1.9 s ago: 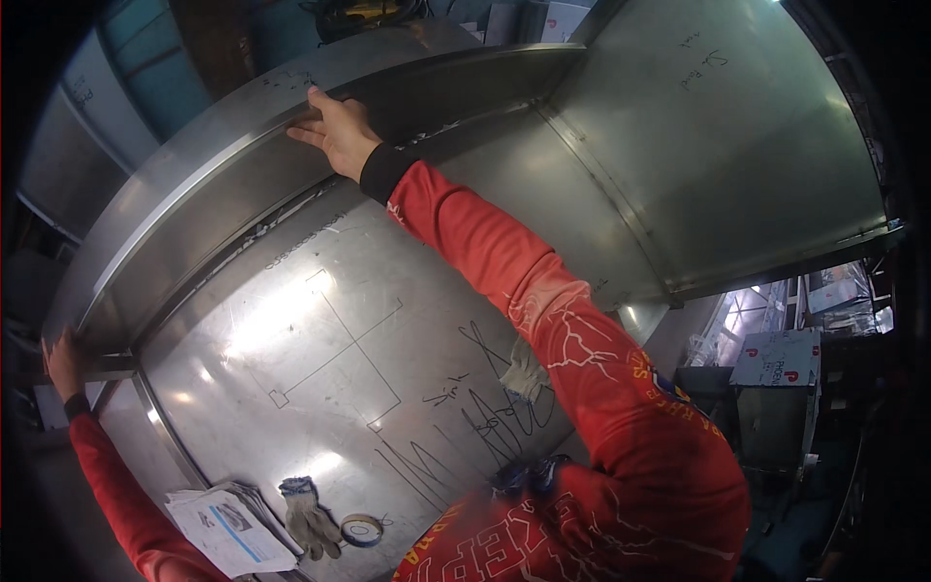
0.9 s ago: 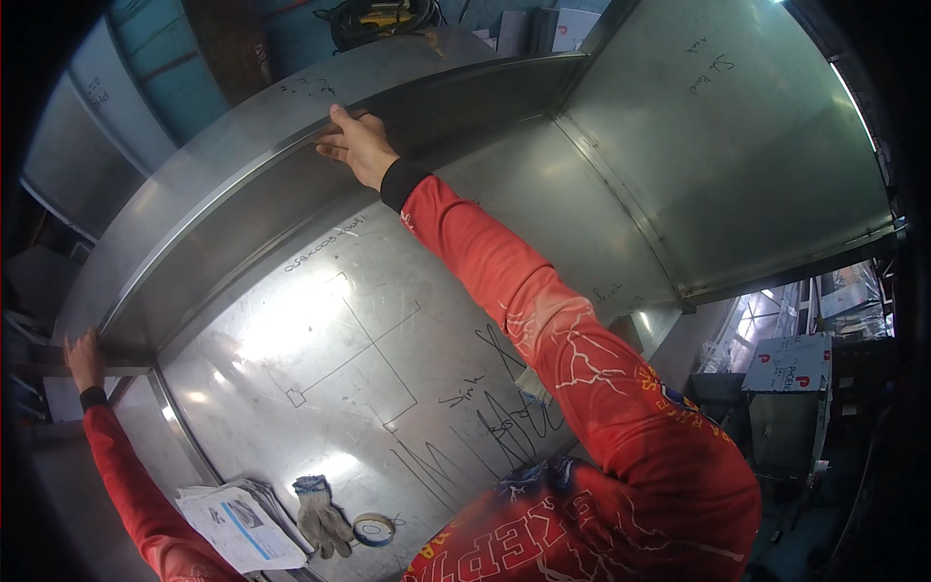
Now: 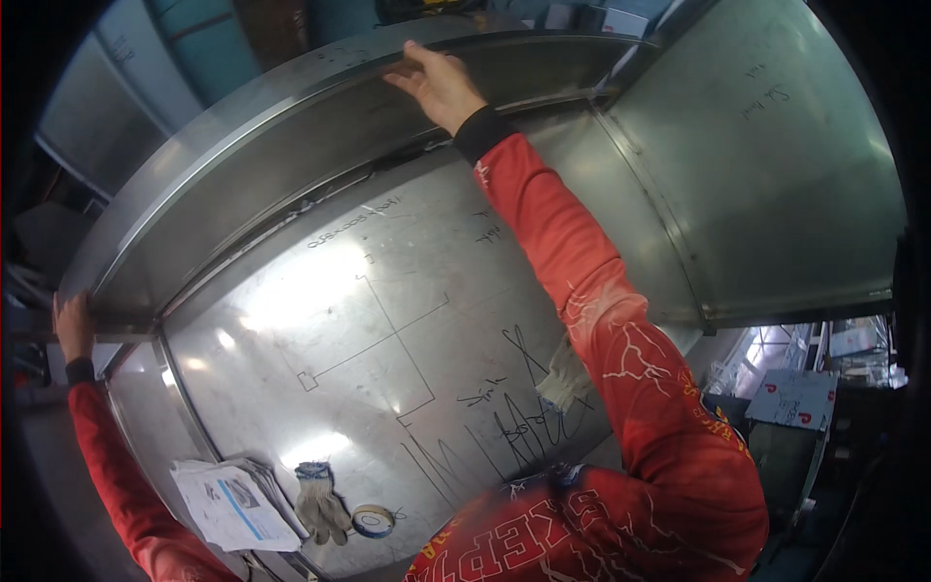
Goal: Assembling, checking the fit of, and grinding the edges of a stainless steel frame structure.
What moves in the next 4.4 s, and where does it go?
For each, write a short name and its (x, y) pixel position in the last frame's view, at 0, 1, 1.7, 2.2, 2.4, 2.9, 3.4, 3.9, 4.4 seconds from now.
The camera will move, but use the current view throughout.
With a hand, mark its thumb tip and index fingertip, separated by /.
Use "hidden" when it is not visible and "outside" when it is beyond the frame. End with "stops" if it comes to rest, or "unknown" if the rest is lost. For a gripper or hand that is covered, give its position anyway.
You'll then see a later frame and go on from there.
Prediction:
long steel panel with protective film on one side: (320, 145) (331, 156) (331, 162) (284, 194) (281, 195) (319, 166) (322, 167) (287, 184) (290, 174)
left hand: (86, 312)/(82, 292) (90, 310)/(91, 299) (94, 308)/(94, 300) (101, 286)/(101, 291) (101, 286)/(100, 291) (105, 287)/(104, 286) (113, 294)/(107, 285) (101, 285)/(100, 289) (258, 339)/(239, 331)
right hand: (410, 45)/(407, 50) (412, 68)/(410, 73) (402, 73)/(404, 79) (420, 72)/(416, 80) (418, 72)/(413, 80) (410, 86)/(413, 93) (403, 88)/(401, 99) (415, 68)/(410, 73) (434, 55)/(421, 60)

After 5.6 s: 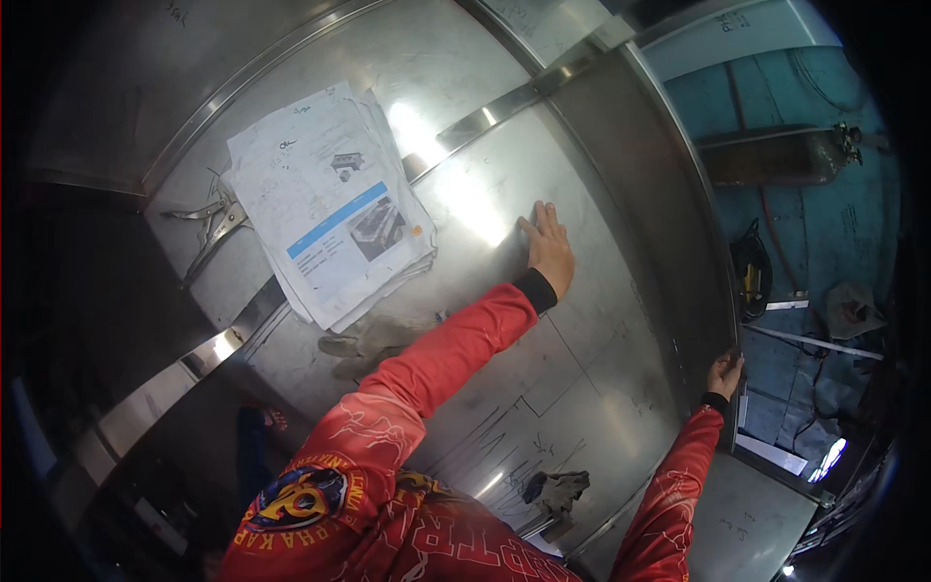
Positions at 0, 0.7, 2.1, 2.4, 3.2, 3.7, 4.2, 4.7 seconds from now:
long steel panel with protective film on one side: (672, 233) (670, 251) (670, 244) (671, 247) (667, 248) (689, 253) (719, 288) (627, 445)
left hand: (563, 254)/(562, 224) (699, 226)/(675, 163) (502, 98)/(526, 80) (506, 99)/(525, 81) (475, 319)/(479, 298) (691, 163)/(669, 154) (738, 159)/(730, 164) outside/(637, 565)
right hand: (744, 357)/(739, 350) (736, 345)/(731, 339) (735, 352)/(729, 347) (736, 353)/(730, 348) (738, 333)/(732, 323) (731, 338)/(724, 334) (757, 357)/(753, 351) (786, 425)/(781, 417)

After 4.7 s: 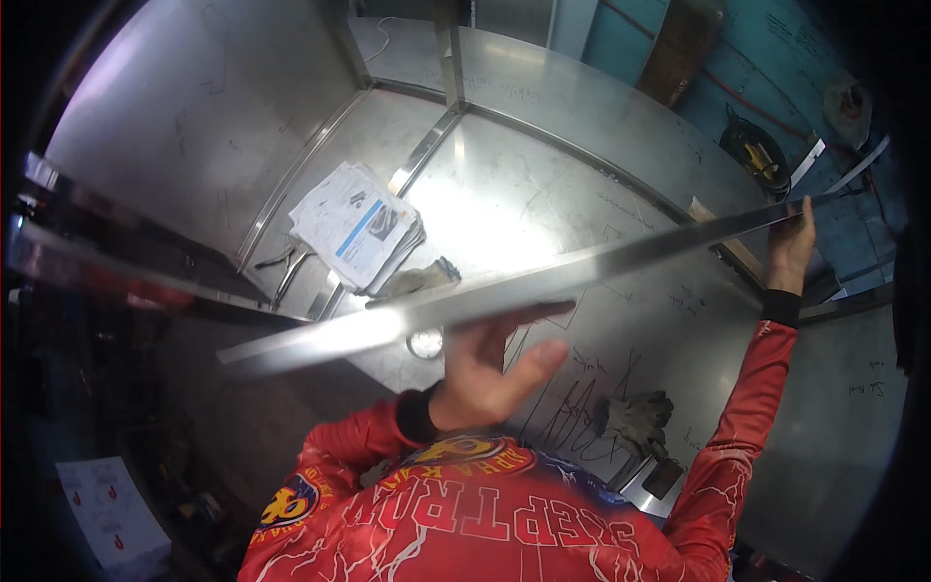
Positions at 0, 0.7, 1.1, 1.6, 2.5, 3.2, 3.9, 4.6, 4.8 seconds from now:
long steel panel with protective film on one side: (589, 269) (556, 330) (548, 354) (576, 359) (557, 446) (552, 428) stops
teal angle grinder: hidden hidden hidden hidden (190, 205) (190, 205) (210, 186) (193, 242) (196, 326)
left hand: (557, 341)/(557, 287) (450, 426)/(481, 406) (472, 439)/(492, 417) (510, 538)/(526, 516) (277, 486)/(285, 476) (178, 359)/(185, 351) (215, 193)/(205, 189) (195, 252)/(202, 236) (190, 337)/(206, 322)
right hand: (810, 202)/(800, 200) (675, 215)/(672, 216) (644, 312)/(631, 302) (590, 394)/(588, 384) (434, 462)/(442, 449) (273, 342)/(276, 337) (287, 336)/(293, 336) (243, 394)/(253, 393) (231, 409)/(247, 409)

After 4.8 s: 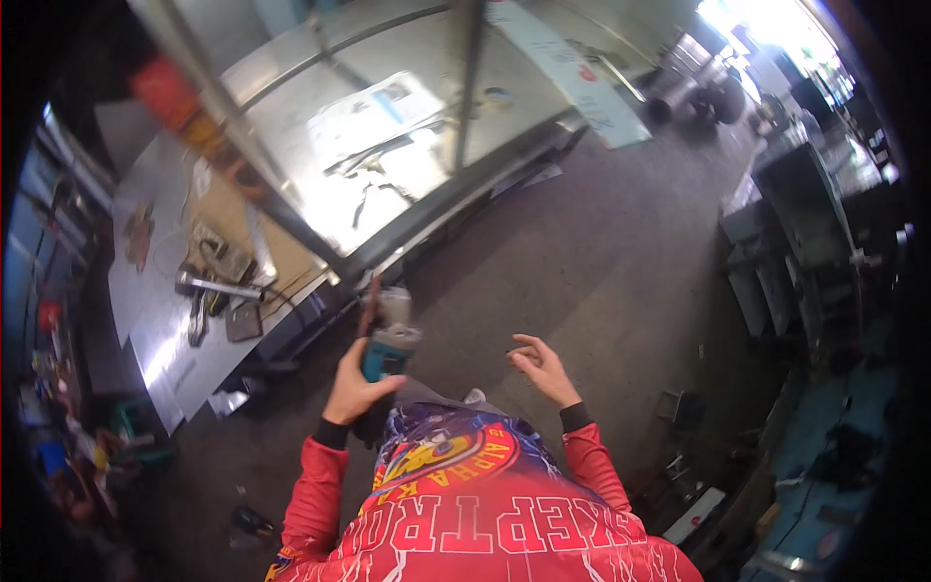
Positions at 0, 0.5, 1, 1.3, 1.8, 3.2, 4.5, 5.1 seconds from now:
long steel panel with protective film on one side: (570, 65) (570, 65) (570, 65) (579, 59) (555, 66) (469, 2) stops
teal angle grinder: (384, 356) (600, 305) (623, 174) (575, 114) (499, 77) (359, 58) (352, 64) (352, 66)
left hand: (399, 379)/(381, 344) (606, 338)/(596, 300) (632, 200)/(609, 189) (589, 131)/(565, 128) (524, 87)/(503, 94) (379, 48)/(349, 62) (371, 53)/(344, 69) (371, 55)/(344, 70)
right hand: (514, 357)/(514, 337) (603, 291)/(613, 280) (652, 178)/(639, 182) (605, 155)/(590, 159) (654, 133)/(657, 137) (350, 42)/(345, 58) (342, 50)/(340, 64) (342, 50)/(340, 64)

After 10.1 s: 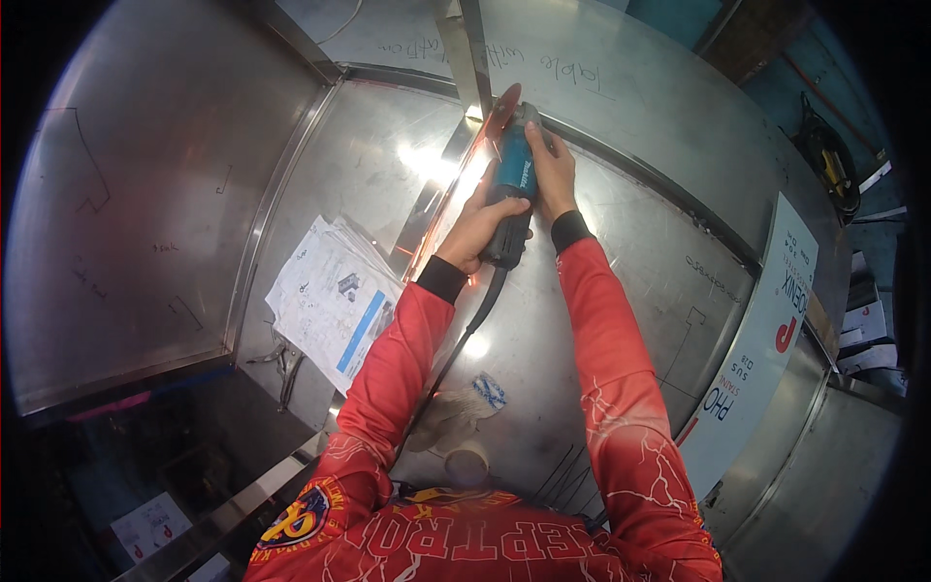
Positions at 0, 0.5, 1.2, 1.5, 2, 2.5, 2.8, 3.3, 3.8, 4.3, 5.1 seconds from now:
long steel panel with protective film on one side: (759, 342) (759, 342) (759, 342) (759, 342) (759, 342) (759, 342) (759, 342) (759, 342) (759, 342) (759, 342) (670, 467)
teal angle grinder: (515, 167) (517, 168) (517, 169) (520, 173) (516, 169) (517, 171) (514, 169) (515, 171) (507, 166) (533, 390) (401, 473)
left hand: (528, 206)/(499, 165) (529, 203)/(501, 165) (531, 208)/(501, 168) (538, 212)/(501, 168) (530, 208)/(500, 167) (530, 207)/(499, 166) (526, 205)/(501, 166) (523, 208)/(494, 165) (517, 200)/(501, 159) (527, 451)/(514, 367) (412, 500)/(401, 460)
right hand: (534, 127)/(536, 128) (536, 126)/(535, 131) (535, 129)/(534, 134) (539, 129)/(537, 131) (538, 128)/(535, 132) (534, 129)/(529, 137) (533, 129)/(533, 135) (538, 130)/(537, 134) (523, 121)/(531, 128) (548, 398)/(588, 322) (635, 566)/(641, 562)

